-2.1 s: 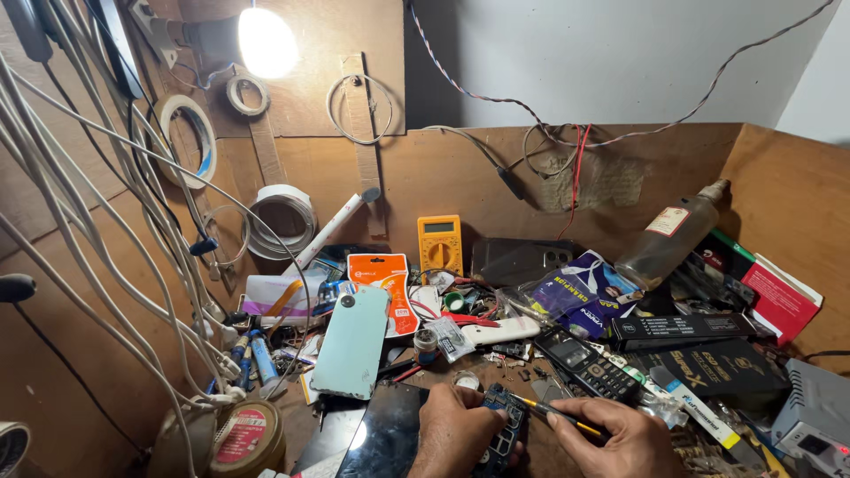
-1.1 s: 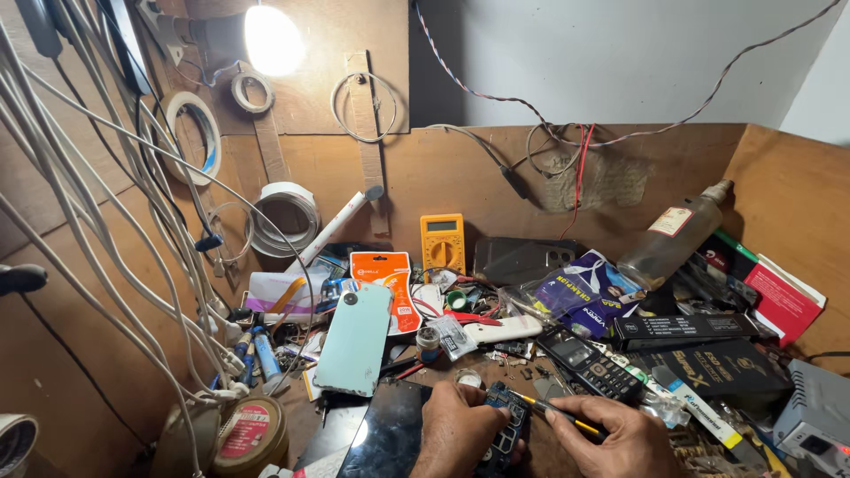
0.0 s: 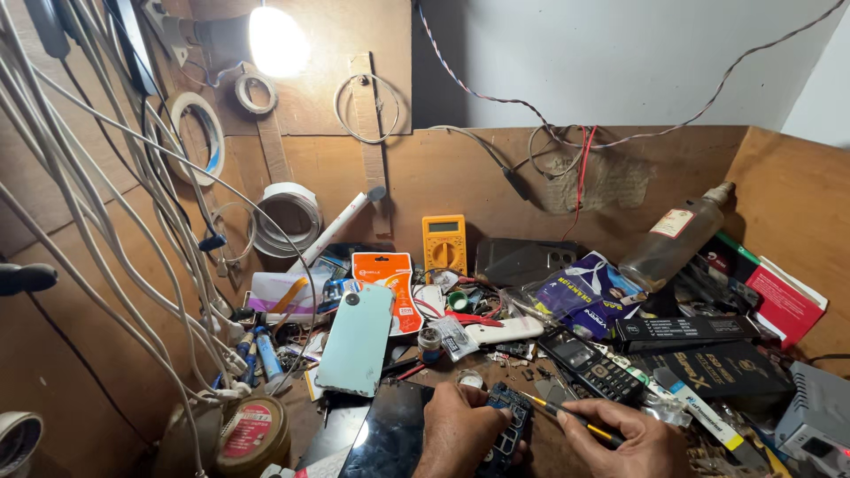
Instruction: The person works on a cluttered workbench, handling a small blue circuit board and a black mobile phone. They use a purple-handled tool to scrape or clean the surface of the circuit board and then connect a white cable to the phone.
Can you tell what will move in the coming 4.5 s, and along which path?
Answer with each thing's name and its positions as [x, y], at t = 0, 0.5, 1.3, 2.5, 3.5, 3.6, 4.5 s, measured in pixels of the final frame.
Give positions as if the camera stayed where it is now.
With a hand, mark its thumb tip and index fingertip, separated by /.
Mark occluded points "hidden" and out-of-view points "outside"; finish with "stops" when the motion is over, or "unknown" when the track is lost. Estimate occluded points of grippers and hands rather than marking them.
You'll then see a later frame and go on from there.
small blue circuit board: [507, 428] [512, 420] [525, 421] stops
thin black and yellow brush: [571, 417] [620, 392] [576, 324] stops
purple-handled soldering iron: hidden hidden hidden hidden outside outside [625, 339]
left hand: [506, 413]/[478, 404] [518, 407]/[479, 395] [512, 415]/[492, 390] [720, 464]/[733, 373] [814, 471]/[794, 382] [801, 471]/[785, 393] [630, 319]/[634, 345]
right hand: [561, 420]/[566, 409] [606, 386]/[616, 360] [589, 328]/[600, 322] [821, 394]/outside outside outside [719, 476]/[734, 445]

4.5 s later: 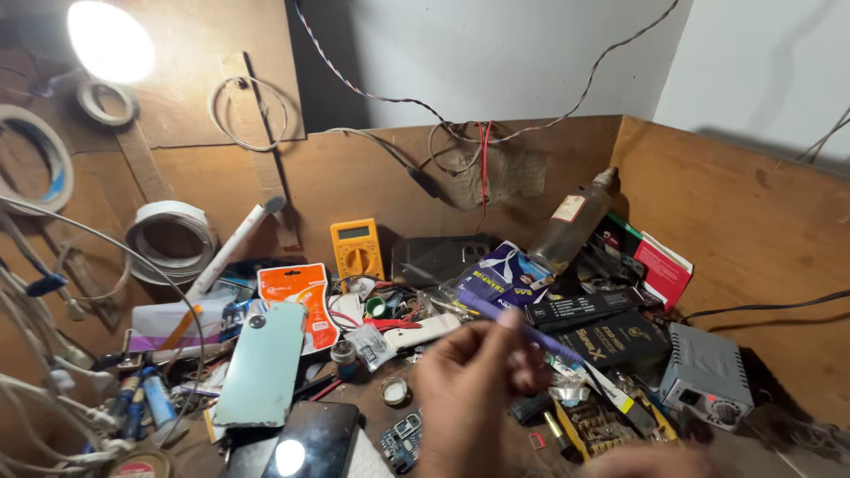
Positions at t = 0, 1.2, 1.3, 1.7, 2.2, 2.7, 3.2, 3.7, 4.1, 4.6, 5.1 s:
small blue circuit board: [404, 441] [404, 441] [404, 441] [404, 441] [404, 441] [427, 398] [390, 430] [420, 423] stops
purple-handled soldering iron: [518, 325] [516, 394] [510, 394] [508, 398] [535, 409] [547, 397] [553, 402] [566, 403] [557, 405] [552, 409] [565, 410]
black smartphone: [311, 445] [319, 450] [315, 455] [306, 453] [279, 464] [282, 457] stops
left hand: [511, 309]/[518, 333] [287, 466]/[289, 440] [293, 463]/[294, 438] [283, 463]/[285, 437] [410, 473]/[360, 424] [397, 396]/[371, 360] [401, 376]/[401, 334] [429, 402]/[414, 355] [398, 434]/[393, 404] outside [456, 399]/[454, 376]
right hand: [609, 436]/[619, 404] [526, 383]/[508, 377] [523, 384]/[506, 380] [521, 385]/[502, 381] [529, 395]/[520, 399] [548, 386]/[529, 374] [528, 390]/[527, 382] [539, 384]/[534, 386] [530, 387]/[518, 380] [526, 387]/[515, 384] [540, 390]/[529, 381]

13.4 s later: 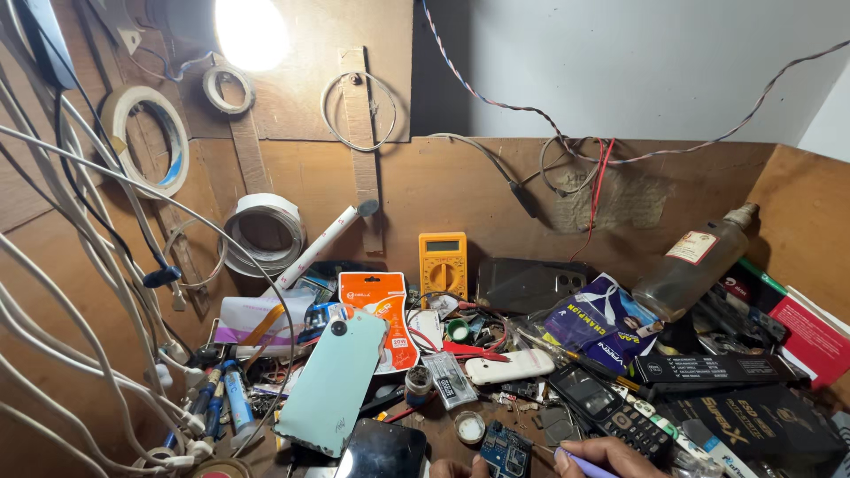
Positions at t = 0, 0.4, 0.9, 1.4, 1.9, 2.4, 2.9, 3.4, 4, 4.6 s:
small blue circuit board: hidden hidden hidden [504, 469] outside outside outside stops
purple-handled soldering iron: [592, 469] [593, 468] [594, 475] [618, 475] outside stops
right hand: [564, 442]/[574, 443] [563, 445]/[570, 440] [563, 457]/[567, 443] [557, 455]/[559, 449] outside/[568, 475] outside/[568, 472] outside/[566, 473] outside/[564, 475] outside/[571, 471] outside/[571, 474]

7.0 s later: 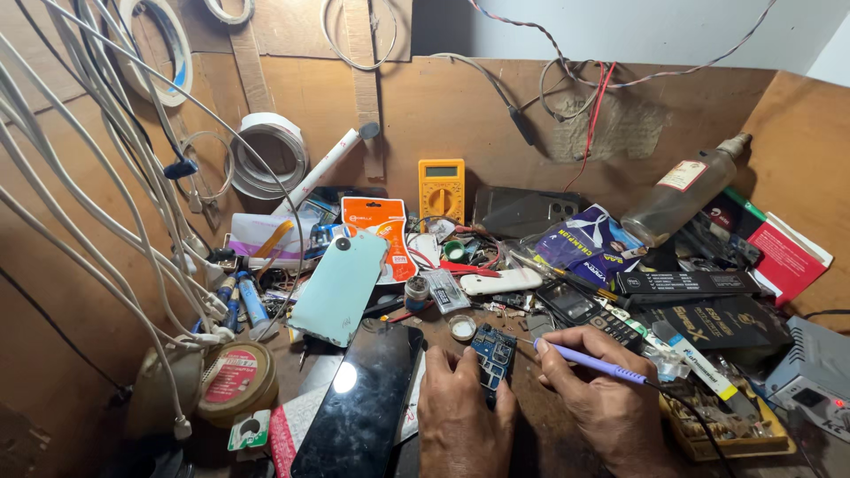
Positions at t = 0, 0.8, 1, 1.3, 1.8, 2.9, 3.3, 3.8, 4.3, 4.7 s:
purple-handled soldering iron: [592, 362] [593, 364] [591, 365] [596, 363] [590, 364] [620, 354] [608, 353] [600, 359] stops
right hand: [543, 351]/[541, 344] [542, 350]/[542, 343] [542, 353]/[542, 346] [544, 350]/[544, 345] [541, 352]/[542, 345] [572, 334]/[567, 323] [559, 342]/[555, 332] [548, 350]/[546, 346] stops

